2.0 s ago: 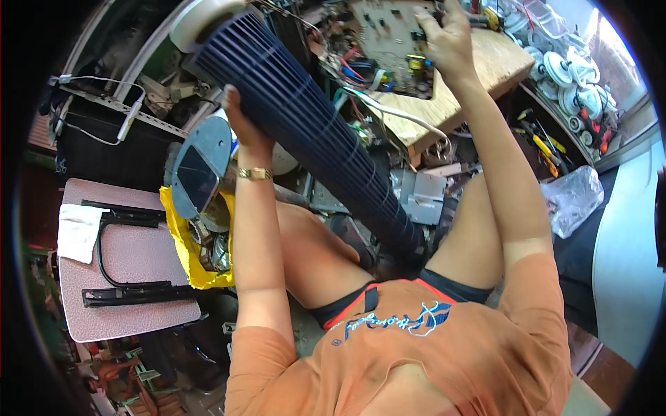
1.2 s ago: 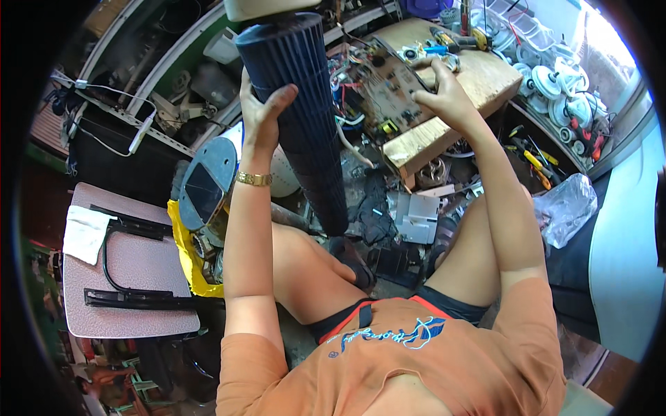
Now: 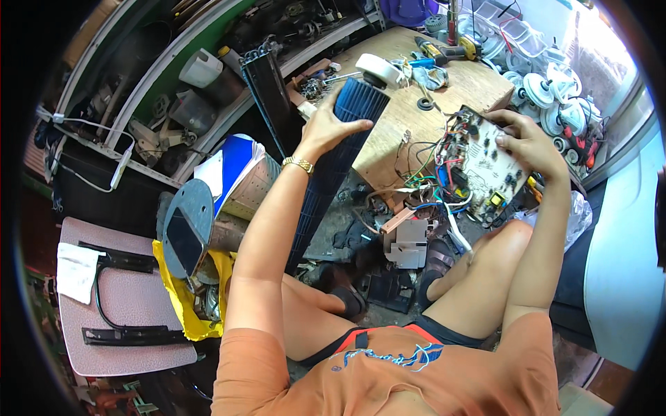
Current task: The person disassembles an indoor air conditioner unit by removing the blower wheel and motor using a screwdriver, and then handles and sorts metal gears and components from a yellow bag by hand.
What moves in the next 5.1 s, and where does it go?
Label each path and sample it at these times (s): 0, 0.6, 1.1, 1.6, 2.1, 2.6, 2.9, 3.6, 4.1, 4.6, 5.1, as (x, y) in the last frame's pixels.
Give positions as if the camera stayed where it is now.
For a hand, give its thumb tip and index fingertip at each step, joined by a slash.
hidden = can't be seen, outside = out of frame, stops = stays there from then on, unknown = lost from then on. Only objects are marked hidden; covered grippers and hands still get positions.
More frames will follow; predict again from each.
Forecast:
blue blower wheel with white motor: (333, 161) (342, 169) (325, 177) (317, 181) stops
circuit board with wires: (481, 166) (460, 146) (457, 146) (442, 143) stops
cream plastic bearing bracket: (401, 70) (401, 70) (401, 70) (401, 70) (401, 70) (401, 70) (401, 70) (401, 70) (380, 75) (369, 59) (319, 145)
left hand: (365, 129)/(335, 89) (371, 154)/(346, 122) (364, 152)/(345, 120) (366, 157)/(358, 126) (365, 372)/(367, 369) (348, 351)/(339, 330) (283, 379)/(295, 361) (331, 403)/(332, 380) (314, 217)/(309, 195) (298, 174)/(273, 143) (299, 170)/(295, 159)
right hand: (496, 140)/(482, 119) (471, 127)/(467, 117) (470, 128)/(465, 118) (455, 128)/(455, 119) (452, 131)/(454, 123) (453, 118)/(459, 106) (457, 112)/(462, 100) (428, 97)/(436, 85) (375, 88)/(373, 62) (387, 44)/(360, 41) (353, 140)/(340, 123)

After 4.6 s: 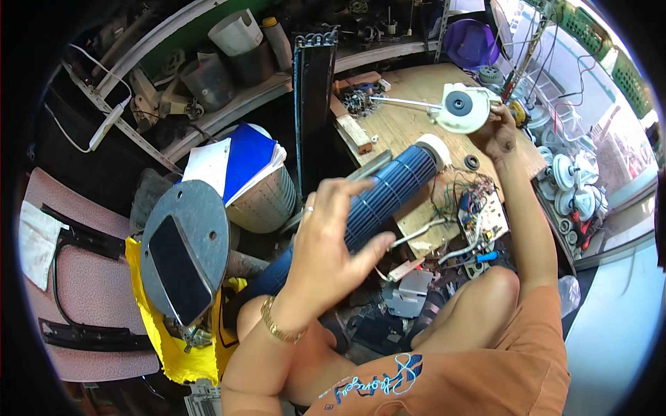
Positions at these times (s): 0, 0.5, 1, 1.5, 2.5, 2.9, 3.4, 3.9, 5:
cream plastic bearing bracket: (461, 107) (402, 191) (328, 285) (252, 387) outside (234, 397) (283, 382) stops
grey sheet-metal cover: (407, 293) (407, 293) (407, 293) (407, 293) (401, 302) (401, 293) (390, 301) (376, 312) (285, 378)
left hand: (390, 242)/(367, 187) (387, 233)/(376, 210) (301, 348)/(279, 302) (247, 403)/(230, 387) outside (258, 390)/(249, 384) (330, 359)/(329, 354) (333, 359)/(333, 357) (305, 377)/(285, 362)
right hand: (494, 106)/(466, 86) (447, 211)/(431, 178) (441, 231)/(422, 223) (387, 306)/(383, 300) (368, 334)/(365, 323) (384, 325)/(375, 312) (345, 342)/(346, 329) (360, 325)/(352, 323) (361, 311)/(357, 306)

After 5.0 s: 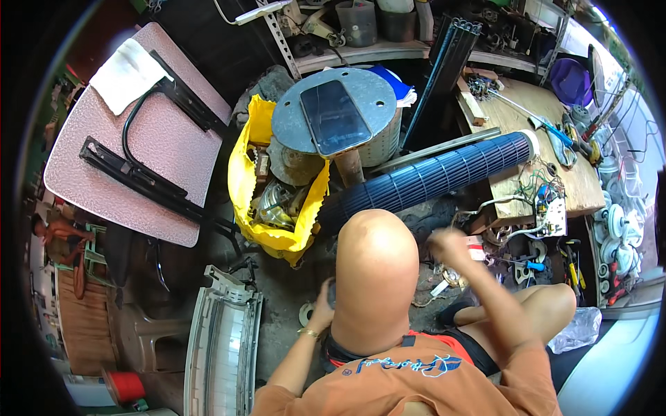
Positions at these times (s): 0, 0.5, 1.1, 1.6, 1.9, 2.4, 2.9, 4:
blue blower wheel with white motor: (437, 175) (427, 172) (460, 156) (483, 144) (476, 143) stops
grey sheet-metal cover: (332, 295) (269, 321) (275, 317) stops
black smartphone: (335, 116) (335, 116) (335, 116) (335, 116) (335, 116) (322, 116) (396, 62) hidden
left hand: (349, 304)/(335, 282) (263, 324)/(242, 321) (318, 294)/(297, 280) (327, 288)/(322, 275) (334, 268)/(336, 262) (225, 183)/(224, 166) (212, 196)/(208, 178) (290, 255)/(286, 246)
right hand: (434, 249)/(433, 242) (462, 186)/(429, 155) (503, 162)/(483, 131) (528, 160)/(508, 125) (331, 159)/(352, 75) (329, 147)/(336, 70) (398, 73)/(412, 49) (315, 233)/(281, 212)

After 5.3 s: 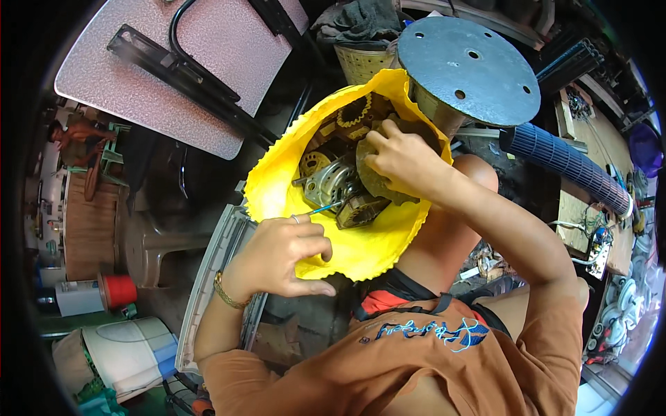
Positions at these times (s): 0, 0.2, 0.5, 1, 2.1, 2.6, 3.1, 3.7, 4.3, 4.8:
yellow bag: (343, 182) (343, 177) (348, 188) (348, 188) (348, 188) (348, 188) (343, 179) (344, 195) (396, 181) (396, 181)
motor part with round grey plate: (390, 166) (379, 164) (485, 219) (496, 223) hidden hidden hidden hidden (493, 229) (493, 229)
silver motor end housing: (331, 184) (331, 184) (336, 182) (340, 182) (483, 244) (470, 256) (465, 257) stops
brass-coloured motor with shaft and mounting plate: (359, 211) (359, 211) (359, 211) (359, 211) (359, 211) (330, 195) (338, 188) (338, 202) (412, 212) (472, 234)
left hand: (326, 268)/(316, 258) (305, 191)/(299, 192) (328, 193)/(315, 176) (330, 188)/(326, 182) (476, 295)/(481, 284) (299, 194)/(282, 176) (336, 189)/(336, 172) (314, 195)/(304, 186) (482, 276)/(486, 267) (459, 217)/(465, 183)
right hand: (392, 176)/(378, 163) (397, 187)/(374, 162) (508, 253)/(517, 183) (495, 226)/(502, 212) (546, 223)/(517, 194) (489, 247)/(489, 232) (482, 206)/(481, 194) (408, 238)/(406, 213) (480, 222)/(445, 207) (507, 244)/(496, 206)

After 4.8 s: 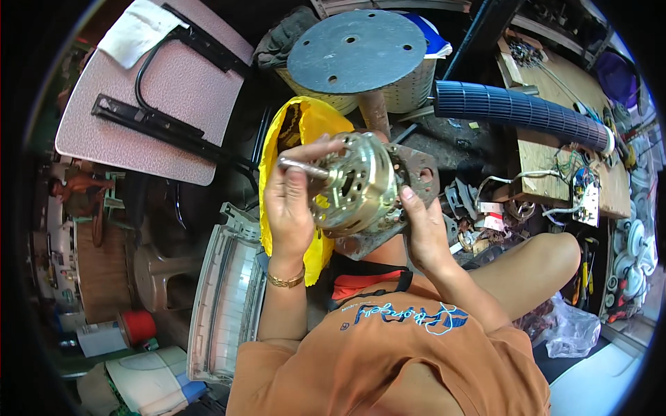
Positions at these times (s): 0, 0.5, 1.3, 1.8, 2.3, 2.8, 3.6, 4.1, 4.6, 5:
yellow bag: (297, 187) (297, 187) (297, 187) (297, 187) (297, 187) (297, 187) (285, 176) (278, 164) (291, 162) (292, 162)
brass-coloured motor with shaft and mounting plate: (364, 190) (374, 197) (412, 179) (485, 166) (568, 63) (551, 84) (514, 57) stops
toothed metal stator core: (271, 121) (271, 121) (271, 121) (271, 121) (271, 121) (271, 121) (271, 121) (271, 121) (283, 116) (287, 124)
left hand: (297, 169)/(321, 145) (264, 176)/(297, 165) (335, 127)/(361, 128) (510, 198)/(509, 186) (310, 177)/(303, 159) (265, 213)/(239, 189) (233, 177)/(231, 168) (197, 148)/(194, 139) (302, 160)/(290, 126) (289, 135)/(287, 107)
right hand: (402, 191)/(401, 162) (385, 280)/(428, 154) (413, 244)/(484, 152) (503, 220)/(522, 184) (580, 59)/(563, 58) (562, 76)/(553, 82) (306, 220)/(287, 211) (370, 165)/(368, 161) (360, 161)/(353, 155) (361, 161)/(353, 153)

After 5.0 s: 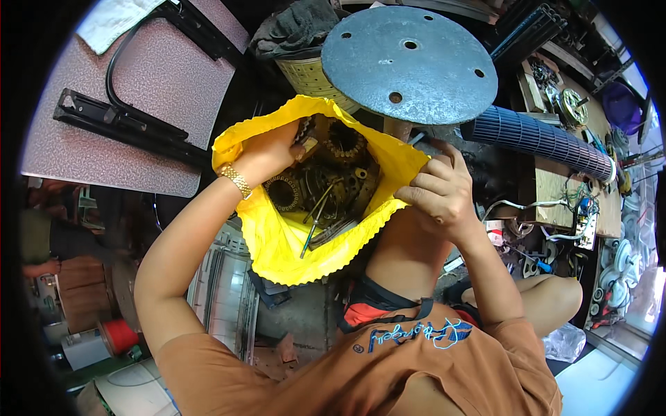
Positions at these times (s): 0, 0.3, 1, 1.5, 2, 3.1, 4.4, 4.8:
toothed metal stator core: (303, 135) (270, 182) (285, 210) (285, 210) (285, 210) hidden hidden hidden
left hand: (303, 147)/(302, 112) (272, 175)/(275, 151) (312, 148)/(323, 116) (333, 158)/(354, 142) (277, 199)/(298, 183) (323, 217)/(346, 207) (346, 157)/(361, 146) (304, 241)/(314, 199)
right hand: (408, 200)/(403, 192) (408, 195)/(403, 187) (405, 189)/(393, 177) (409, 184)/(403, 175) (403, 188)/(393, 177) (403, 196)/(396, 188) (376, 193)/(385, 194) (372, 209)/(378, 210)

